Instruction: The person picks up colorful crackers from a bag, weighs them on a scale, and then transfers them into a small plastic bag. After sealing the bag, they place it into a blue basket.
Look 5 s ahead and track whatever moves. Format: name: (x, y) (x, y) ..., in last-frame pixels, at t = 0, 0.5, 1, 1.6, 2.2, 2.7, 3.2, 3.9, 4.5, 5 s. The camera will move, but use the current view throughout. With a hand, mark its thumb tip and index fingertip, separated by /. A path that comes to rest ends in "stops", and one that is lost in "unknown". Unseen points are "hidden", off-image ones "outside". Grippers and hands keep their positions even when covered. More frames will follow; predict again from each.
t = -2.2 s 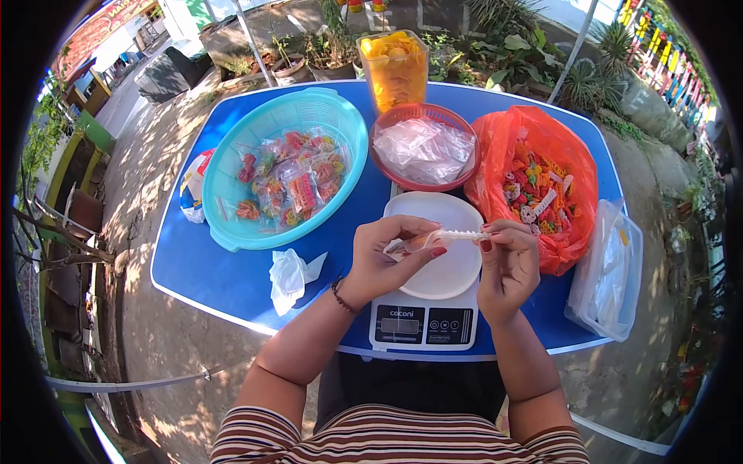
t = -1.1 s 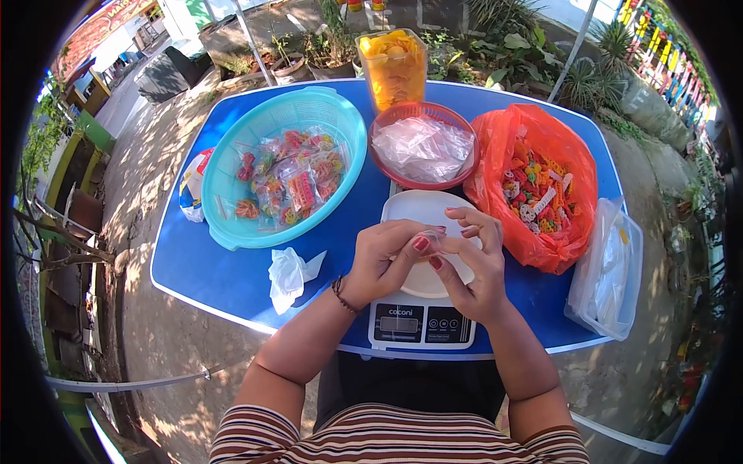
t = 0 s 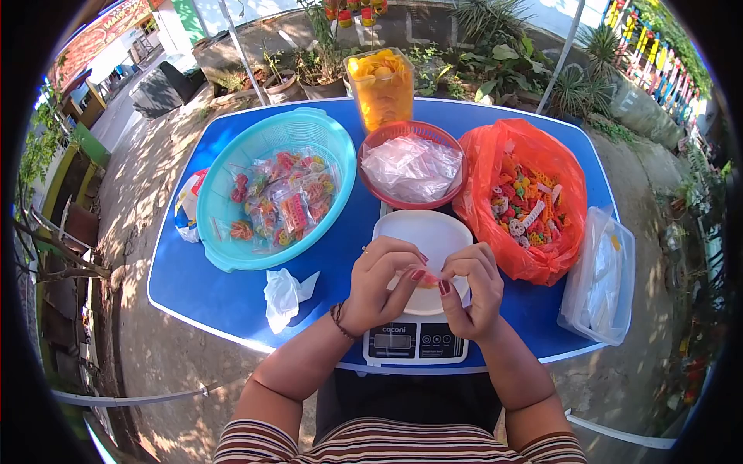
small clear zip bag of crackers: (427, 280) (433, 284) (430, 277) (434, 288) (435, 272) (431, 275) (448, 255) (437, 235) (434, 225) (416, 204)
white lattice cracker: hidden hidden hidden hidden hidden hidden (448, 258) (432, 244) (427, 226) (401, 204)
left hand: (420, 269)/(416, 264) (428, 284)/(427, 278) (409, 263)/(409, 260) (430, 284)/(430, 281) (430, 279)/(428, 273) (428, 272)/(431, 265) (425, 270)/(420, 232) (428, 266)/(411, 221) (411, 253)/(411, 226) (386, 243)/(395, 225)
right hand: (442, 282)/(446, 275) (437, 286)/(439, 280) (454, 280)/(458, 274) (440, 288)/(447, 281) (440, 273)/(445, 271) (441, 271)/(446, 269) (468, 255)/(482, 234) (441, 265)/(456, 248) (443, 262)/(446, 247) (417, 248)/(422, 221)

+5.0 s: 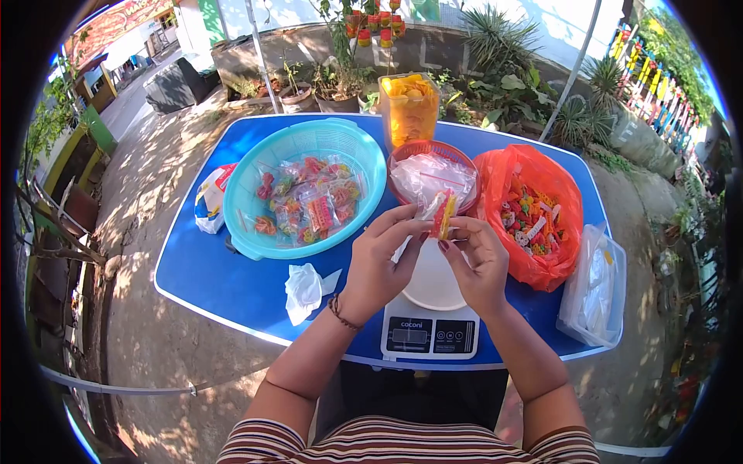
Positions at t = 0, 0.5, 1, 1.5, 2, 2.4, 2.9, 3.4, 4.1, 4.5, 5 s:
small clear zip bag of crackers: (439, 211) (320, 218) stops
left hand: (417, 239)/(428, 223) (321, 240)/(312, 215) (460, 270)/(472, 243) (526, 286)/(534, 258) (532, 271)/(525, 258) (529, 228)/(529, 220) (540, 243)/(543, 235) (528, 228)/(531, 225) (546, 237)/(550, 236) (537, 232)/(531, 227) (534, 223)/(536, 216)
right hand: (443, 245)/(449, 222) (356, 235)/(343, 210) (500, 222)/(497, 211) (543, 241)/(539, 233) (561, 236)/(565, 226) (526, 236)/(530, 213) (555, 238)/(561, 231) (554, 246)/(558, 240) (558, 238)/(559, 239) (558, 240)/(560, 235) (542, 236)/(543, 225)

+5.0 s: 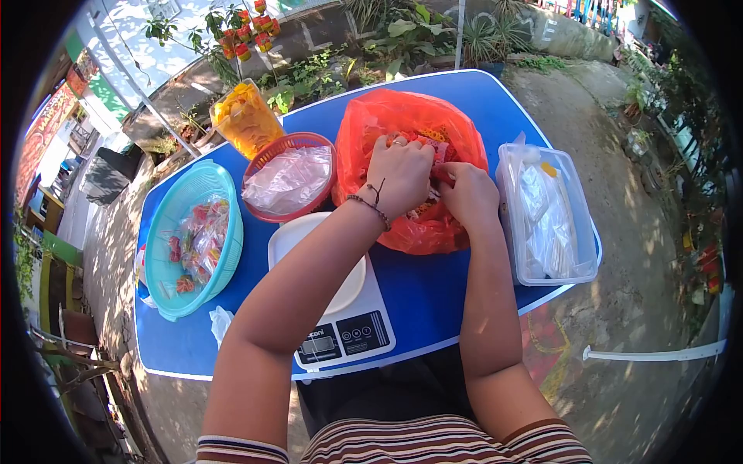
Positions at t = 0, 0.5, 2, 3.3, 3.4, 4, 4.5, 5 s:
white lattice cracker: hidden (467, 155) (325, 257) (336, 269) stops
green lattice cracker: hidden (442, 146) (315, 262) stops
yellow lattice cracker: hidden hidden hidden (441, 153) (437, 141) (316, 247) (325, 248) (322, 248)
white lattice cracker: hidden hidden hidden hidden hidden (399, 202) (399, 202) (420, 182)
left hand: (419, 172)/(420, 162) (438, 160)/(433, 152) (302, 247)/(296, 238) (400, 183)/(401, 169) (387, 183)/(389, 169) (285, 259)/(285, 249) (278, 268)/(274, 255) (328, 262)/(329, 244)
right hand: (442, 181)/(439, 167) (454, 155)/(448, 142) (335, 250)/(322, 242) (448, 174)/(446, 162) (442, 168)/(438, 155) (326, 266)/(314, 255) (335, 256)/(321, 249) (387, 219)/(370, 206)

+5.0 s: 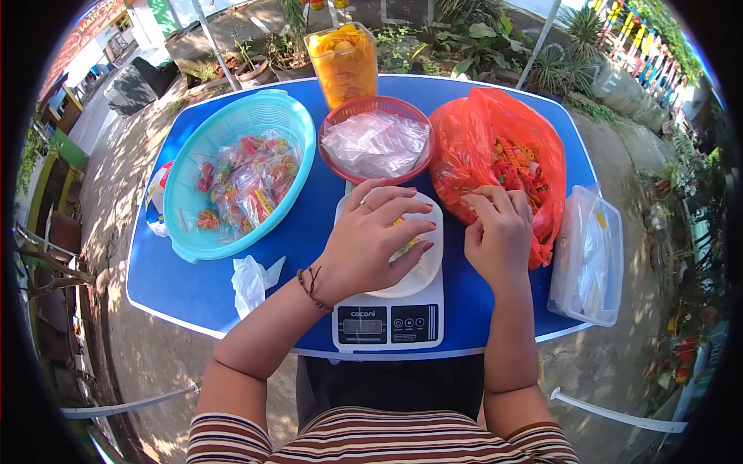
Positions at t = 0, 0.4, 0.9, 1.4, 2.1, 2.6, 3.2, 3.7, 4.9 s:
small clear zip bag: hidden hidden hidden hidden hidden hidden hidden (375, 149) (345, 221)
white lattice cracker: (513, 194) (529, 185) (524, 197) stops
left hand: (417, 245)/(429, 228) (487, 207)/(500, 184) (367, 230)/(378, 213) (356, 233)/(363, 223) (360, 236)/(366, 227) (362, 235)/(365, 214) (367, 242)/(367, 184) (312, 207)/(339, 183) (341, 208)/(343, 191)
right hand: (479, 219)/(470, 201) (531, 193)/(536, 172) (440, 243)/(437, 241) (431, 239)/(411, 226) (426, 239)/(415, 223) (430, 238)/(412, 220) (391, 221)/(379, 199) (384, 153)/(369, 132) (395, 244)/(393, 227)

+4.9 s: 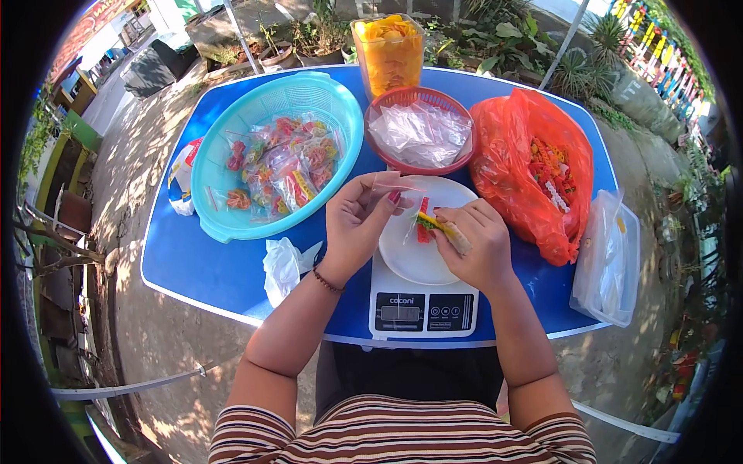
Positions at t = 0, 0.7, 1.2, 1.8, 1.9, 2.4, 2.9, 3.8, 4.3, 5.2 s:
small clear zip bag: (397, 206) (396, 220) (401, 231) (397, 212) (391, 209) (403, 220) (401, 232) (396, 205) (397, 207) (417, 236)
green lattice cracker: (427, 224) (427, 224) (427, 224) (427, 224) (434, 231) (462, 212) (440, 226) (393, 212) (396, 215) (414, 241)
red lattice cracker: (424, 222) (424, 222) (424, 222) (424, 222) (424, 222) (424, 222) (424, 222) (440, 219) (449, 218) (435, 227)
yellow lattice cracker: (435, 223) (461, 202) (455, 217) (408, 216) (398, 217) hidden hidden (404, 224) (408, 224) (415, 251)
left hand: (395, 193)/(396, 177) (418, 226)/(410, 203) (425, 239)/(417, 211) (396, 205)/(389, 190) (382, 194)/(382, 180) (413, 221)/(411, 203) (422, 242)/(422, 213) (389, 192)/(401, 179) (396, 200)/(403, 181) (417, 223)/(430, 213)
right hand: (440, 232)/(441, 215) (480, 208)/(489, 190) (474, 218)/(481, 204) (445, 231)/(451, 208) (438, 236)/(436, 217) (467, 217)/(474, 201) (451, 231)/(458, 220) (446, 231)/(436, 218) (453, 220)/(453, 211) (440, 234)/(446, 223)

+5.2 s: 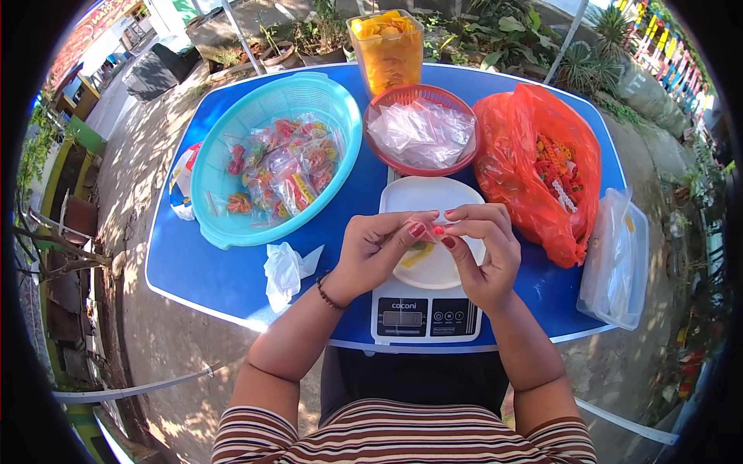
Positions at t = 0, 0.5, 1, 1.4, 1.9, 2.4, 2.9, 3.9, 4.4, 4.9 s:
small clear zip bag: (418, 241) (415, 237) (404, 219) (416, 235) (421, 245) (423, 247) (429, 234) (434, 251) (431, 245) (335, 204)
white lattice cracker: (463, 240) (463, 240) (466, 225) (469, 213) (444, 230) (437, 234) hidden hidden hidden hidden
green lattice cracker: (414, 246) (408, 251) (400, 232) hidden hidden hidden hidden hidden hidden hidden
red lattice cracker: (437, 232) (419, 237) (412, 212) (425, 234) (427, 247) (428, 248) (438, 237) (431, 255) hidden hidden
yellow lattice cracker: (417, 255) (405, 260) (409, 239) (416, 251) (416, 261) (417, 264) (428, 251) (431, 265) (422, 256) hidden
left hand: (417, 228)/(432, 217) (405, 215)/(420, 213) (399, 209)/(408, 194) (420, 234)/(423, 211) (421, 234)/(435, 224) (425, 234)/(437, 225) (423, 239)/(426, 221) (424, 247)/(425, 241) (422, 240)/(420, 237) (314, 222)/(318, 207)
right hand: (441, 239)/(447, 228) (462, 228)/(470, 219) (459, 235)/(457, 217) (503, 212)/(496, 193) (452, 234)/(446, 227) (450, 240)/(449, 232) (464, 223)/(464, 219) (449, 243)/(452, 243) (436, 246)/(441, 236) (365, 212)/(352, 199)

